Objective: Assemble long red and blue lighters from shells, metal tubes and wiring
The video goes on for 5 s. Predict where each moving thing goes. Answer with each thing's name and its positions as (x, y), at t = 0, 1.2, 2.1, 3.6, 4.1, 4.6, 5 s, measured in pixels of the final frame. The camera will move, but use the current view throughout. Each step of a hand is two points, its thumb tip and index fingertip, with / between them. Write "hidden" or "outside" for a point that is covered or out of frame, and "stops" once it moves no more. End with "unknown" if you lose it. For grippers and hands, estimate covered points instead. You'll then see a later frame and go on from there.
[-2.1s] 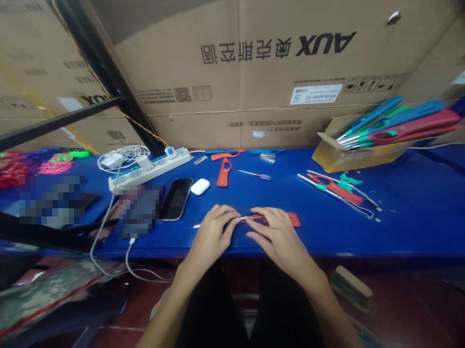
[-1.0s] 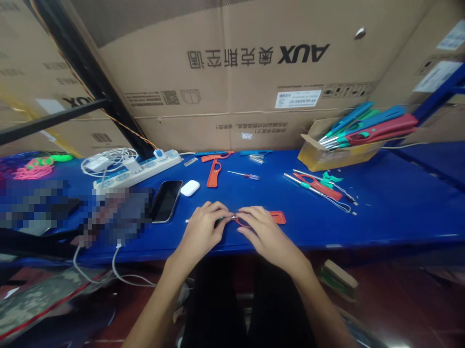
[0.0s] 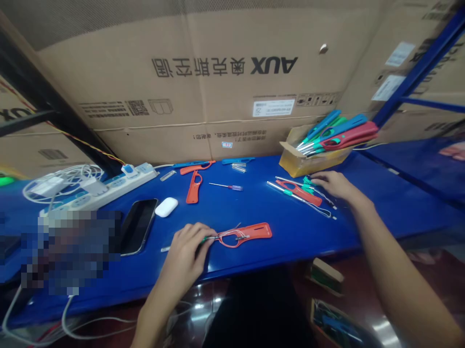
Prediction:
green plastic trigger: (307, 181) (224, 242) (233, 234) stops
left hand: (212, 239)/(218, 238) (213, 242)/(222, 238) (229, 231)/(228, 235) (222, 230)/(229, 230) (226, 232)/(227, 234) (225, 234)/(232, 232) (225, 235)/(233, 232)
right hand: (311, 180)/(307, 181) (234, 238)/(234, 231) (250, 240)/(240, 236) (250, 241)/(238, 233) (252, 237)/(240, 235) (254, 234)/(241, 236) (239, 249)/(228, 234)

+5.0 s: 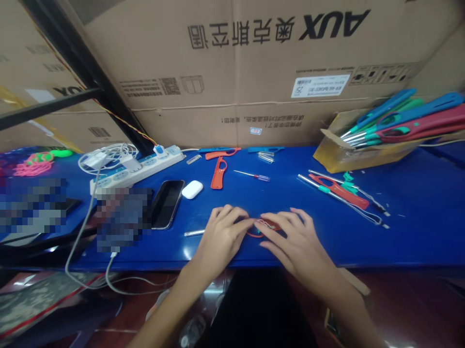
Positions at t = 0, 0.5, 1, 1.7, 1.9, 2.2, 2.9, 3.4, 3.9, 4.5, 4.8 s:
left hand: (250, 225)/(258, 222) (249, 223)/(251, 226) (254, 226)/(253, 226) (253, 224)/(253, 227) (252, 226)/(256, 228) (255, 225)/(252, 227) (256, 225)/(251, 228) (257, 224)/(253, 227) (256, 224)/(252, 227) stops
right hand: (265, 241)/(253, 225) (261, 240)/(251, 223) (266, 233)/(260, 217) (271, 225)/(262, 225) (270, 224)/(261, 221) (271, 225)/(262, 221) (271, 225)/(259, 218) (270, 227)/(264, 228) (269, 228)/(267, 229) (270, 227)/(269, 232) (270, 228)/(266, 229)

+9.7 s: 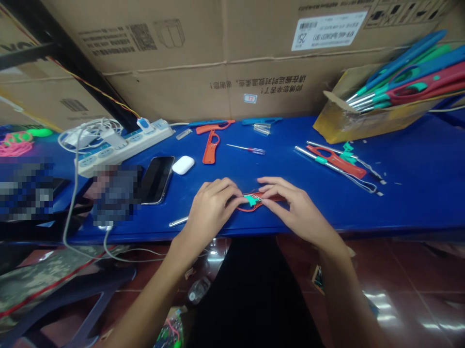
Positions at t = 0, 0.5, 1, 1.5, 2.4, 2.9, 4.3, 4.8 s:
left hand: (248, 199)/(242, 200) (243, 201)/(243, 201) (240, 207)/(243, 197) (228, 209)/(229, 201) (227, 207)/(235, 201) (224, 205)/(232, 199) (230, 211)/(237, 199) (231, 210)/(244, 201)
right hand: (265, 198)/(260, 203) (264, 202)/(257, 204) (258, 218)/(250, 199) (256, 217)/(248, 200) (256, 217)/(248, 201) (255, 217)/(248, 201) (257, 218)/(249, 205) (258, 218)/(249, 206)

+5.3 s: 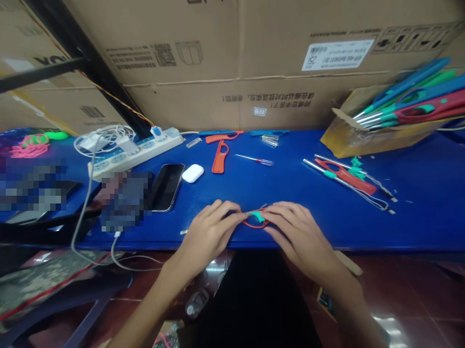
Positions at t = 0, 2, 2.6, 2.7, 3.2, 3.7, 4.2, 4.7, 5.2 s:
clear lighter gas tank: (270, 143) hidden (268, 138) (262, 146) (265, 160) (266, 162) (266, 162) (270, 165) (272, 165)
left hand: (239, 221)/(250, 215) (272, 142)/(272, 143) (264, 146)/(271, 139) (262, 151)/(268, 139) (265, 164)/(269, 157) (266, 165)/(272, 160) (268, 165)/(272, 161) (270, 167)/(275, 167) (273, 166)/(277, 168)

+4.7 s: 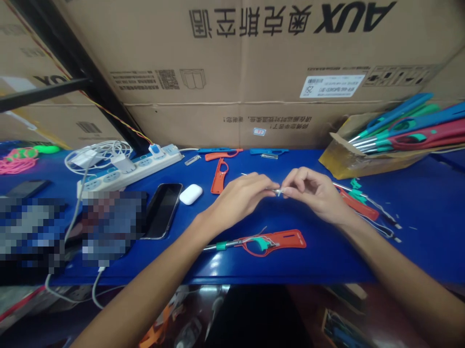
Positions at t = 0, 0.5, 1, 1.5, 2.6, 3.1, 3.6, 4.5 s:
clear lighter gas tank: (273, 192) (276, 193) (283, 191) (281, 189) (286, 237) (287, 238) (277, 243) (285, 249)
left hand: (274, 194)/(278, 193) (277, 194)/(280, 194) (279, 193)/(283, 193) (279, 194)/(283, 188) (266, 229)/(255, 229) (265, 229)/(255, 232) (257, 224)/(255, 229) (263, 253)/(269, 250)
right hand: (284, 191)/(304, 194) (285, 192)/(308, 197) (291, 191)/(315, 199) (292, 190)/(291, 180) (293, 248)/(285, 244) (292, 249)/(282, 244) (285, 253)/(275, 241) (291, 253)/(277, 244)

